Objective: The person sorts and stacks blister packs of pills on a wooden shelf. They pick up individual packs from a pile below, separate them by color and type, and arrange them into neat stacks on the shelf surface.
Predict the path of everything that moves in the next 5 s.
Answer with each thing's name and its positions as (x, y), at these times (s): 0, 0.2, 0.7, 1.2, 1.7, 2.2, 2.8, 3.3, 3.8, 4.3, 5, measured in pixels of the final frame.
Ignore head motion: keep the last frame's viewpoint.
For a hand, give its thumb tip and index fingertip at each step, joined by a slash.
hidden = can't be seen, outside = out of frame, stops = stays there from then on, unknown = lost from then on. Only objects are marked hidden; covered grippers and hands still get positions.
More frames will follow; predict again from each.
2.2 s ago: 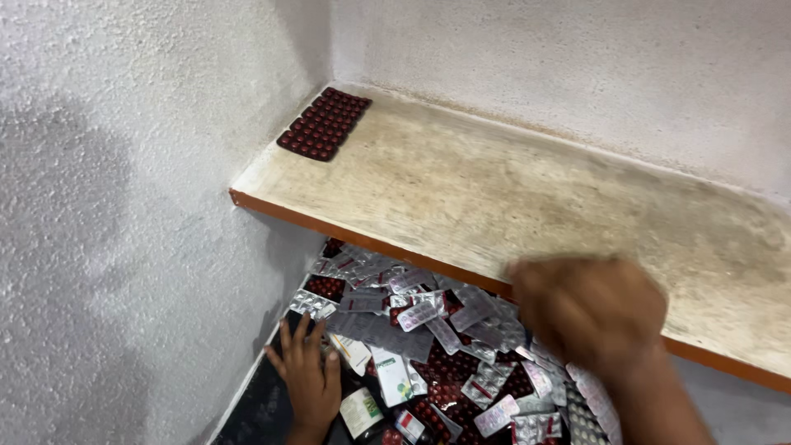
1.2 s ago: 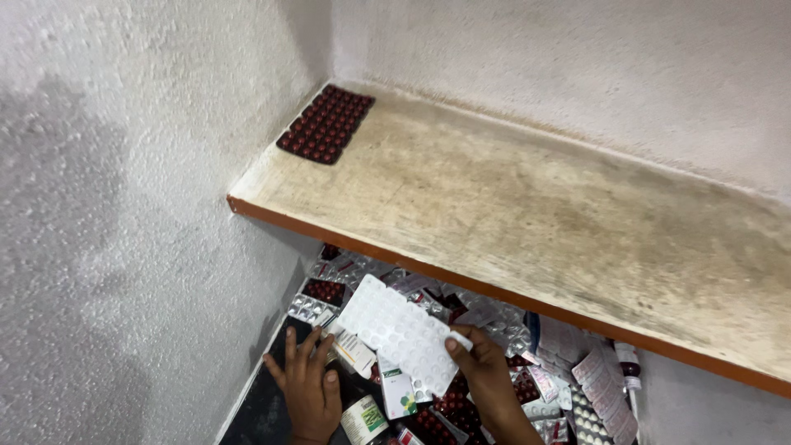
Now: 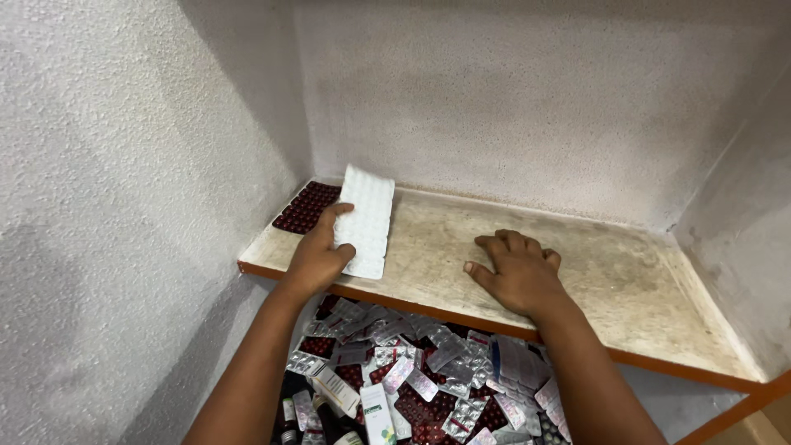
dark red blister pack: hidden hidden hidden hidden hidden hidden hidden hidden (458, 346) (425, 398) (304, 185)
left hand: (348, 247)/(347, 201) (354, 248)/(337, 201) (392, 270)/(380, 240) (392, 265)/(375, 226) (384, 260)/(368, 232) (375, 273)/(368, 252) (378, 283)/(367, 264) (376, 283)/(366, 264) (378, 283)/(369, 266) (375, 279)/(367, 265) (365, 284)/(361, 264)
right hand: (468, 267)/(480, 240) (467, 269)/(480, 243) (466, 269)/(480, 244) (468, 268)/(481, 243) (469, 269)/(482, 243) (472, 265)/(477, 258) (440, 424)/(436, 395) (444, 413)/(444, 383) (492, 360)/(496, 358) outside (324, 189)/(331, 190)

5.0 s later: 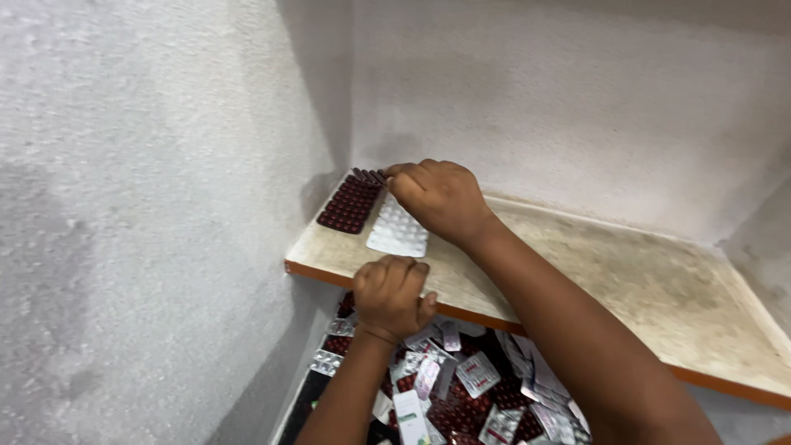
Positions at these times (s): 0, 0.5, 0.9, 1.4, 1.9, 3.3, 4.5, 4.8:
dark red blister pack: (371, 178) (350, 199) (351, 199) (352, 198) (351, 199) (351, 199) (351, 199) hidden
right hand: (393, 183)/(402, 185) (357, 221)/(355, 209) (357, 234)/(356, 215) (361, 235)/(356, 214) (500, 299)/(505, 294) (546, 388)/(548, 379) (373, 178)/(368, 176) (359, 209)/(346, 197)

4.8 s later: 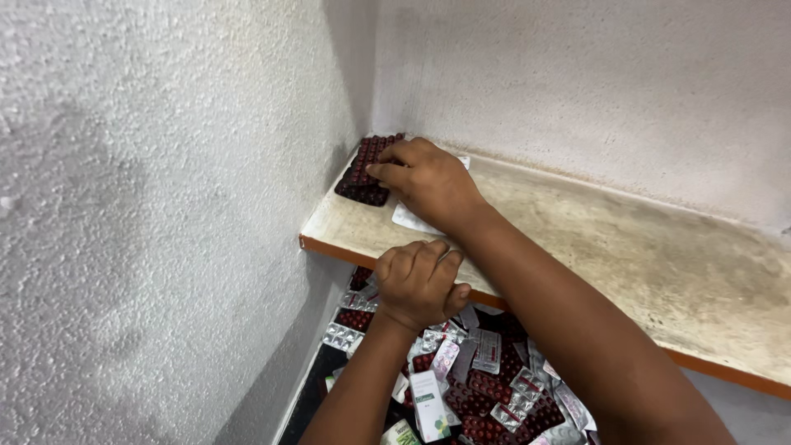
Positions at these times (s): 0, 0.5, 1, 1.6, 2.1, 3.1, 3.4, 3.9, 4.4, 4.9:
dark red blister pack: hidden hidden hidden hidden (470, 361) (470, 361) (470, 361) (446, 350) (449, 350) (460, 379)
left hand: (468, 280)/(454, 251) (474, 279)/(456, 252) (469, 282)/(449, 250) (496, 345)/(475, 303) (440, 351)/(423, 316) (425, 432)/(380, 362) (426, 432)/(382, 366) (422, 423)/(388, 366) (415, 416)/(392, 369) outside/(428, 398)
right hand: (387, 184)/(374, 169) (378, 201)/(371, 178) (484, 274)/(493, 271) outside/(524, 398) (513, 435)/(547, 392) (517, 431)/(544, 389) (493, 417)/(517, 383) (434, 370)/(440, 335) (469, 390)/(476, 360) outside/(523, 418)

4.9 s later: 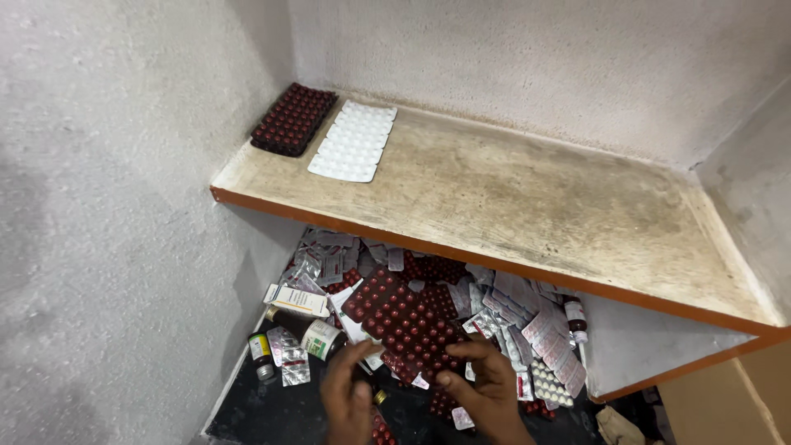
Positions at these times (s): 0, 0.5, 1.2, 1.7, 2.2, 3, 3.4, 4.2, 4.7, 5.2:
dark red blister pack: (405, 325) (363, 281) (292, 138) (311, 104) (307, 112) (303, 112) (306, 111) (312, 115) (317, 107) (368, 76)
left hand: (367, 383)/(366, 341) (368, 343)/(321, 283) (275, 201)/(287, 160) (292, 120)/(306, 96) (280, 122)/(298, 106) (274, 131)/(287, 106) (282, 134)/(292, 114) (323, 122)/(288, 97) (325, 130)/(291, 81) (391, 111)/(328, 42)
right hand: (439, 378)/(451, 349) (385, 341)/(399, 299) (412, 194)/(426, 144) (454, 173)/(460, 153) (454, 173)/(458, 158) (454, 172)/(456, 159) (454, 172)/(455, 159) (454, 174)/(454, 161) (453, 176)/(454, 164) (450, 168)/(455, 152)

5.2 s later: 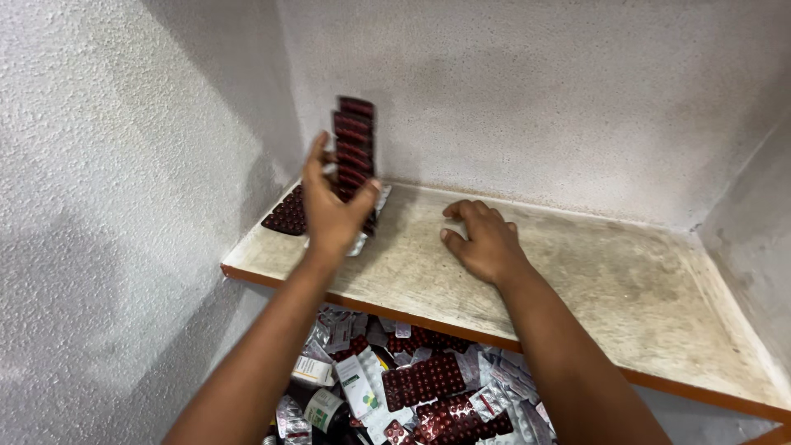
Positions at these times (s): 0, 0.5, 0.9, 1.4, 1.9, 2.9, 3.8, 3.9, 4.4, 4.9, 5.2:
large white blister pack: (374, 213) (374, 213) (374, 213) (374, 213) (374, 213) (362, 204) (344, 219) stops
dark red blister pack: (355, 161) (407, 197) (407, 194) (323, 188) (317, 189) (299, 198) stops
dark red blister pack: (423, 379) (423, 379) (423, 379) (423, 379) (423, 379) (423, 379) (423, 379) (423, 379) (408, 383) (405, 382) (402, 423)
left hand: (378, 188)/(322, 135) (427, 221)/(381, 160) (423, 217)/(383, 151) (331, 207)/(298, 160) (318, 205)/(321, 185) (365, 239)/(364, 212) (356, 262)/(356, 241) (372, 273)/(372, 258) (370, 282)/(373, 258) stops
right hand: (443, 234)/(450, 218) (430, 241)/(421, 209) (428, 246)/(418, 207) (427, 248)/(421, 208) (428, 250)/(423, 220) (430, 250)/(427, 234) (437, 249)/(431, 239) (437, 249)/(428, 242) (402, 390)/(394, 372) (412, 411)/(403, 354) outside/(406, 376)

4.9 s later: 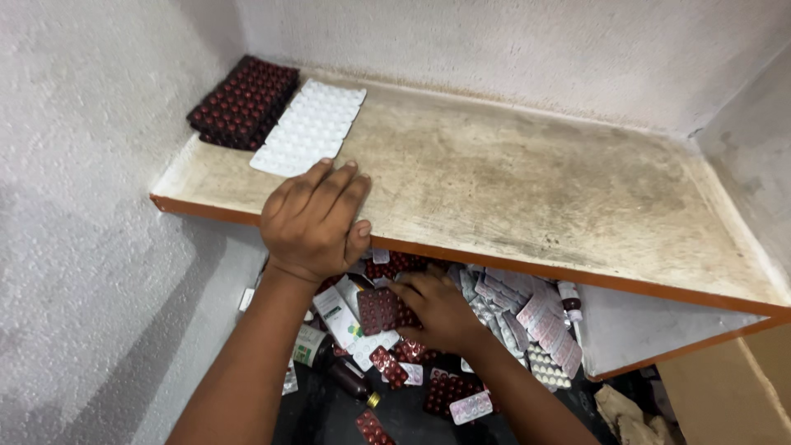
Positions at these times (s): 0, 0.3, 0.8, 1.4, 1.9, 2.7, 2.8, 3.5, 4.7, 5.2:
dark red blister pack: (389, 309) (415, 361) (404, 131) (378, 133) (264, 74) (259, 89) (260, 88) (251, 107) stops
left hand: (366, 210)/(363, 174) (365, 208)/(362, 172) (381, 228)/(352, 174) (390, 203)/(285, 118) (278, 133)/(218, 87) (272, 126)/(223, 119) (271, 129)/(222, 123) (389, 233)/(373, 186) (374, 232)/(364, 191) (376, 235)/(366, 192)
right hand: (400, 337)/(387, 283) (420, 396)/(425, 315) (389, 111)/(415, 100) (375, 121)/(377, 117) (384, 110)/(390, 97) (379, 114)/(387, 93) (383, 113)/(389, 93) (426, 219)/(438, 206) (395, 297)/(390, 260) (481, 295)/(503, 267)

